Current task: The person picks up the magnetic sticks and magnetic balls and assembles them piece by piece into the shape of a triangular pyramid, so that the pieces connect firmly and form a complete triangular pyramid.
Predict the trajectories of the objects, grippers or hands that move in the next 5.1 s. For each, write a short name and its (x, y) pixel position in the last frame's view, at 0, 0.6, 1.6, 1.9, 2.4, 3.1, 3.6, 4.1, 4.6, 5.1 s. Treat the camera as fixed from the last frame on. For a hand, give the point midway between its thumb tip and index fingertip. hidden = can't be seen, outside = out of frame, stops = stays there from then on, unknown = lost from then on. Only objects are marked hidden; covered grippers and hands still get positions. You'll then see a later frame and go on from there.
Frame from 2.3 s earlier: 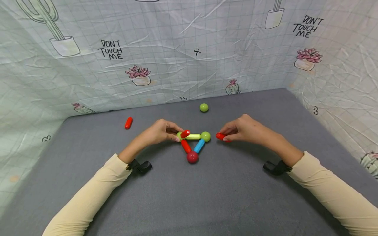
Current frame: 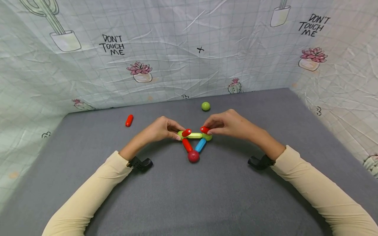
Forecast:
red magnetic stick: (206, 130) (203, 132) (202, 135) (201, 135) (201, 134) (201, 134) (201, 135) (201, 135) (199, 135) (198, 134)
left hand: (182, 136) (182, 136) (182, 136) (182, 135) (181, 135) (182, 135) (182, 136) (162, 123) (131, 116) (131, 118)

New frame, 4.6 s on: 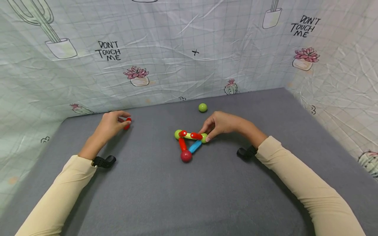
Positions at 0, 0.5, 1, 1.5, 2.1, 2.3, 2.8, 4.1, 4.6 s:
magnetic stick-and-ball triangle assembly: (190, 143) (189, 142) (189, 140) (188, 140) (185, 139) stops
red magnetic stick: (196, 136) (195, 136) (194, 135) (193, 135) (189, 137) stops
red magnetic stick: (128, 123) (129, 122) (131, 122) (139, 123) (156, 129) (159, 132) (165, 135) (174, 137) (171, 138)
left hand: (129, 119) (129, 121) (130, 123) (138, 124) (155, 131) (158, 133) (165, 135) (173, 143) (171, 144)
right hand: (203, 138) (202, 139) (202, 139) (200, 139) (196, 142) (195, 143) stops

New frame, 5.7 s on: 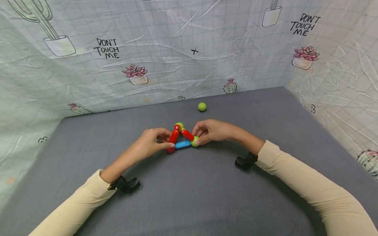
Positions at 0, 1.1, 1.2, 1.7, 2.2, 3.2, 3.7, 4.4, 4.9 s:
left hand: (173, 142) (170, 139) (169, 139) (168, 139) (167, 140) (167, 147) stops
right hand: (194, 141) (194, 140) (194, 141) (193, 141) (193, 140) (193, 141) (193, 140) (197, 123) (201, 104)

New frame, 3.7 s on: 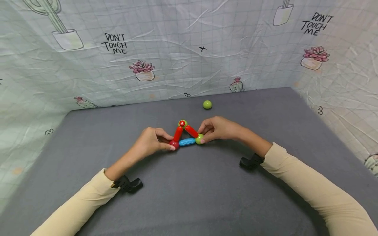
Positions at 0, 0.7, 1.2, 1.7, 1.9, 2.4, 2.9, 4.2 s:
green magnetic ball: (207, 104) (207, 104) (207, 104) (207, 104) (207, 105) (207, 104) (206, 105) (204, 115)
right hand: (199, 139) (204, 121) (207, 103) (208, 100) (207, 102) (206, 104) (205, 104) (202, 114)

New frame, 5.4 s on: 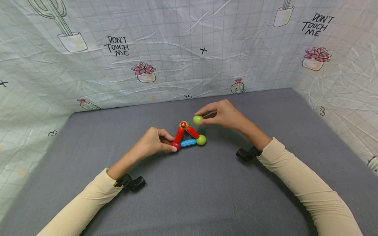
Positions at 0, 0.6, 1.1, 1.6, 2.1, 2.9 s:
green magnetic ball: (198, 120) (194, 119) (192, 119) (191, 120) (189, 121) hidden
right hand: (197, 120) (193, 119) (191, 119) (189, 120) (188, 121) unknown

